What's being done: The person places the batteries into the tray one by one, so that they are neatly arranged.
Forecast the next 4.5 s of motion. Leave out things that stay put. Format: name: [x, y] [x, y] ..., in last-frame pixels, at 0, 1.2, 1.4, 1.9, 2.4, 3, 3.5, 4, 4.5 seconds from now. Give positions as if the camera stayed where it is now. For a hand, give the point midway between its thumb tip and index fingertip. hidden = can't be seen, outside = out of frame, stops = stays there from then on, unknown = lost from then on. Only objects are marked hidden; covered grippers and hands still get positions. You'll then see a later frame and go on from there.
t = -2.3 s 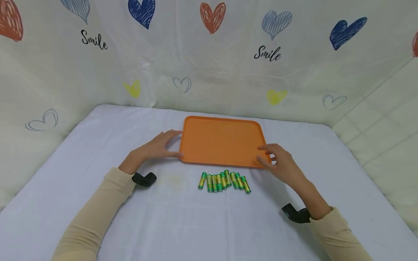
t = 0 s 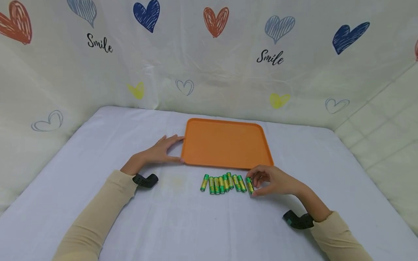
green and yellow battery: [250, 186] [239, 163] [237, 158] [228, 150] [217, 146] [209, 140] [201, 138] [194, 137] [188, 139]
right hand: [256, 188] [246, 165] [244, 160] [234, 151] [224, 146] [215, 141] [207, 139] [199, 138] [193, 140]

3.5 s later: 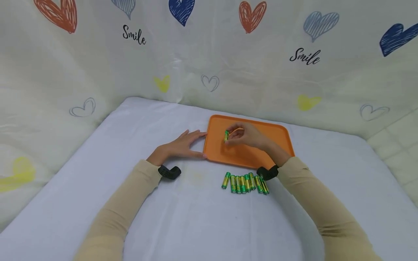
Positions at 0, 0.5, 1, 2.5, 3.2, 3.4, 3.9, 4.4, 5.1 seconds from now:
green and yellow battery: [227, 136] [219, 134] [212, 137] [210, 139] stops
right hand: [232, 138] [224, 136] [217, 137] [215, 136] [222, 138] [223, 140] [224, 146] [227, 157] [243, 169]

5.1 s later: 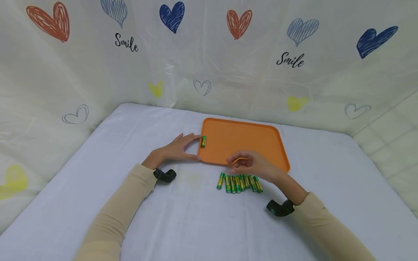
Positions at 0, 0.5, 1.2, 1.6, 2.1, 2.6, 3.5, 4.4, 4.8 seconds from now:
green and yellow battery: [258, 185] [258, 185] [258, 185] [258, 185] [259, 185] [256, 177] [242, 163] [225, 150] [218, 145]
right hand: [236, 168] [250, 174] [262, 183] [262, 186] [263, 185] [261, 177] [247, 163] [231, 151] [223, 145]

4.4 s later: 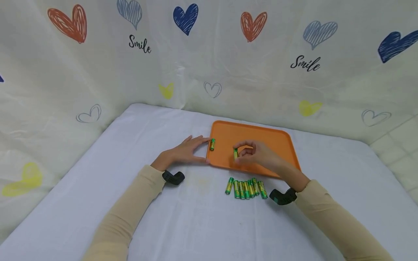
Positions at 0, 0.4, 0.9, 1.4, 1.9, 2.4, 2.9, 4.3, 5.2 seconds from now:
green and yellow battery: [236, 154] [229, 149] [222, 144] [217, 145] stops
right hand: [241, 155] [233, 149] [226, 143] [221, 144] [220, 143] [222, 143] [227, 144] [246, 163] [266, 176]

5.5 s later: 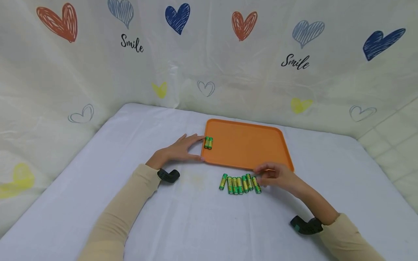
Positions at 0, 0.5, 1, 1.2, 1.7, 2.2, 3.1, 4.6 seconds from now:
green and yellow battery: [256, 185] [256, 185] [256, 185] [257, 185] [257, 184] [258, 175] [247, 162] [221, 144]
right hand: [261, 178] [263, 185] [263, 187] [263, 187] [264, 185] [264, 176] [253, 162] [227, 144]

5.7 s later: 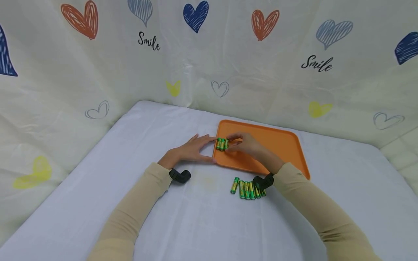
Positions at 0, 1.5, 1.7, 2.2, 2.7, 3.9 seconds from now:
right hand: [232, 143] [238, 147] [239, 149] [245, 154] [253, 160] [270, 187]

